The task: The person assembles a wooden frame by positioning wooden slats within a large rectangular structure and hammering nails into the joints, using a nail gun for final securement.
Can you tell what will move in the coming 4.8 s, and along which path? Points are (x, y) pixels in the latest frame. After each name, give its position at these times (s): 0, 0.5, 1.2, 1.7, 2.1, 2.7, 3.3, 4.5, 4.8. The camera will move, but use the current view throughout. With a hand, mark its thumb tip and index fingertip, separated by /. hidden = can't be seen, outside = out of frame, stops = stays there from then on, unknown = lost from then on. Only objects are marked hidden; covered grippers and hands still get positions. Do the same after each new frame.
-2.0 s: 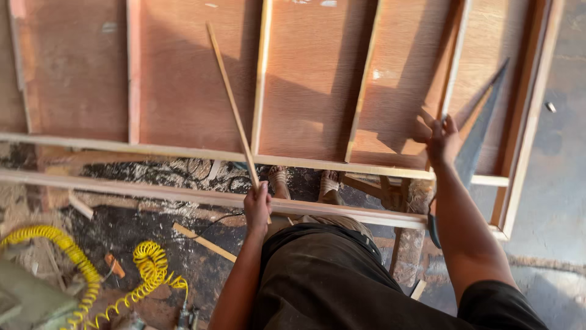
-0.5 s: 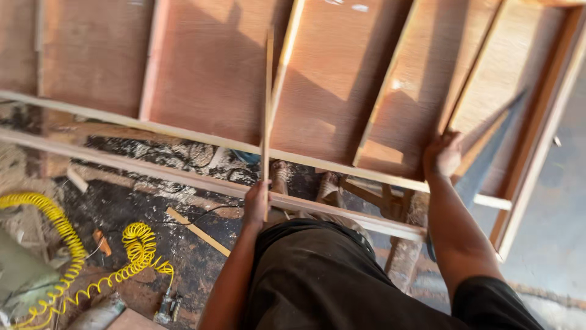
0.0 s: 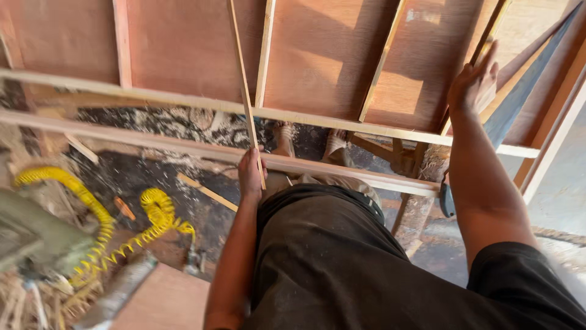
long thin wooden strip: (245, 92) (269, 78) (345, 69) (358, 145) (260, 161) (222, 251) hidden hidden hidden
wooden slat with overlapping strip: (5, 41) (5, 41) (5, 41) (5, 41) (5, 41) (5, 41) (5, 41) (5, 41) outside
wooden slat: (481, 50) (472, 60) (458, 86) (458, 86) (458, 86) hidden hidden hidden hidden
left hand: (254, 153)/(263, 150) (264, 151)/(274, 153) (304, 158)/(306, 163) (322, 210)/(316, 198) (254, 253)/(248, 243) (234, 291)/(228, 286) (141, 153)/(144, 150) (67, 86)/(71, 84) outside
right hand: (469, 64)/(486, 54) (464, 60)/(487, 35) (362, 131)/(373, 123) (325, 186)/(321, 181) (262, 219)/(262, 212) (229, 191)/(232, 187) (227, 139)/(231, 138) (121, 58)/(136, 58) (108, 10)/(126, 4)

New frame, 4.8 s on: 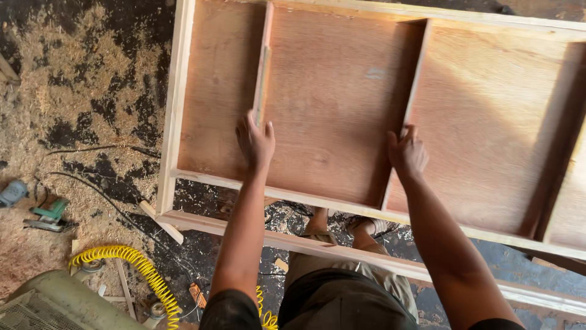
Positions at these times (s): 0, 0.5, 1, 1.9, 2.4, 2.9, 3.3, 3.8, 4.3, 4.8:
wooden slat with overlapping strip: (263, 92) (262, 91) (258, 87) (279, 92) (280, 90) (278, 93) (280, 87) (281, 97) stops
pale wooden slat: (568, 174) (568, 174) (568, 174) (568, 174) (568, 174) (568, 174) (568, 174) (568, 174) (575, 149) (582, 141)
left hand: (271, 124)/(254, 112) (265, 96)/(253, 98) (261, 94)/(250, 94) (283, 99)/(274, 101) (286, 93)/(274, 93) (283, 97)/(274, 96) (285, 96)/(274, 94) (399, 164)/(384, 158) (390, 186)/(380, 185) (388, 186)/(377, 182)
right hand: (390, 135)/(406, 129) (397, 129)/(407, 122) (398, 129)/(408, 122) (396, 128)/(406, 121) (399, 124)/(406, 120) (398, 131)/(407, 123) (392, 135)/(406, 126) (520, 184)/(538, 188) (539, 223)/(547, 226) (545, 229)/(544, 228)

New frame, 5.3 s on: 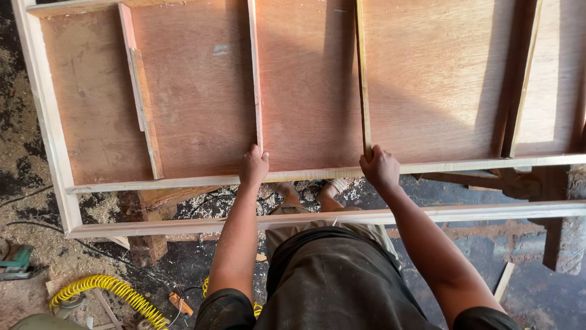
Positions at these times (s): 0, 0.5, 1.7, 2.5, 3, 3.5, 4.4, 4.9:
pale wooden slat: (363, 69) (369, 73) (368, 86) (367, 76) (364, 77) (364, 65) (367, 64) (364, 77)
left hand: (266, 153)/(258, 153) (266, 154)/(259, 155) (268, 155)/(260, 155) (316, 166)/(309, 162) unknown
right hand: (364, 156)/(373, 159) (368, 152)/(376, 153) (365, 154)/(377, 150) (373, 61)/(379, 73) (386, 166)/(388, 173) (371, 173)/(365, 175) (371, 168)/(366, 169) (413, 170)/(420, 169)

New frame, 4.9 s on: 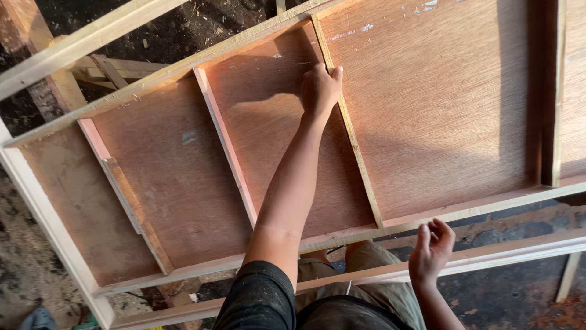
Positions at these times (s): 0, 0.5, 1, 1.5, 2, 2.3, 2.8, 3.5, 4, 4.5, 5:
pale wooden slat: (347, 121) (344, 122) (349, 129) (354, 140) (353, 139) (350, 131) (347, 129) (332, 128) stops
yellow-edged wooden slat: (555, 87) (555, 87) (555, 87) (555, 87) (555, 87) (555, 87) (555, 87) (570, 85) (516, 88) (524, 91) (526, 98)
left hand: (342, 67)/(326, 74) (328, 66)/(323, 73) (345, 83)/(326, 74) (359, 231)/(363, 241) (368, 229)/(366, 220) (372, 229)/(367, 218) (370, 222)/(367, 215) (400, 238)/(403, 243) (446, 177)/(444, 179) (440, 182)/(439, 186) (428, 194)/(426, 197)
right hand: (425, 226)/(435, 220) (358, 183)/(366, 180) (356, 181)/(366, 182) (356, 180)/(365, 182) (350, 183)/(359, 186) (349, 180)/(358, 182) (348, 179)/(357, 180) (532, 138)/(554, 125) (512, 143)/(517, 134) (507, 145)/(517, 132) (503, 144)/(510, 133)

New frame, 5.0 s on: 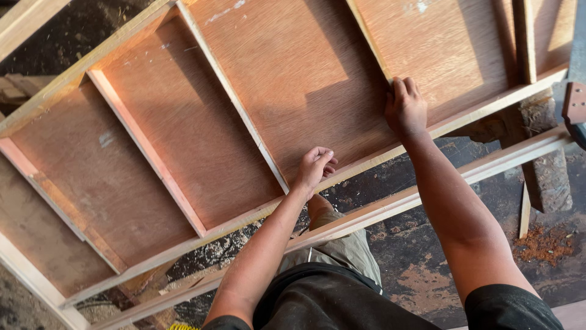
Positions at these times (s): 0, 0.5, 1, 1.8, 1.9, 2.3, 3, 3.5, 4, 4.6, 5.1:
yellow-edged wooden slat: (374, 46) (368, 49) (364, 82) (364, 80) (360, 77) (361, 71) (363, 91) (363, 85) (365, 68) (365, 75) (356, 70)
left hand: (330, 154)/(332, 157) (317, 178)/(320, 180) (323, 194)/(320, 190) (346, 191)/(340, 177) (347, 189)/(341, 175) (347, 186)/(343, 175) (352, 180)/(341, 173) (400, 151)/(387, 151) (396, 145)/(384, 142) (383, 150)/(379, 140) (385, 145)/(375, 150)
right hand: (389, 94)/(392, 83) (393, 93)/(401, 93) (381, 104)/(390, 109) (375, 108)/(390, 95) (370, 106)/(384, 98) (367, 116)/(382, 108) (372, 106)/(374, 110) (372, 105)/(377, 109) (370, 105)/(376, 105) (373, 107)/(382, 107) (368, 103)/(375, 105)

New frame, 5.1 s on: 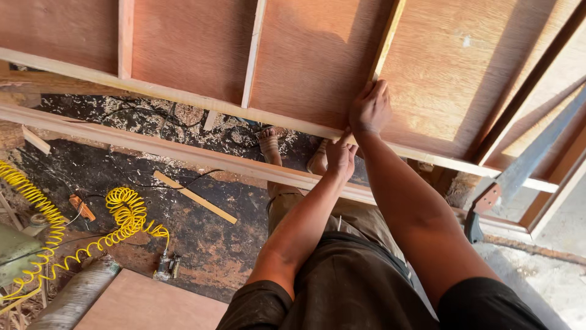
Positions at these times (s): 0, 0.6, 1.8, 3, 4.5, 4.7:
yellow-edged wooden slat: (386, 46) (394, 41) (394, 31) stops
wooden slat: (533, 82) (533, 82) outside (579, 80) (567, 53) (514, 132)
left hand: (350, 136)/(337, 138) (357, 139)/(344, 131) (371, 153)/(369, 158) (405, 161)/(397, 167) (401, 172)/(394, 173) (328, 150)/(330, 152)
right hand: (370, 84)/(374, 91) (414, 106)/(420, 108) (520, 129)/(515, 134) (496, 116)/(490, 124) (526, 114)/(535, 111) (513, 104)/(528, 99)

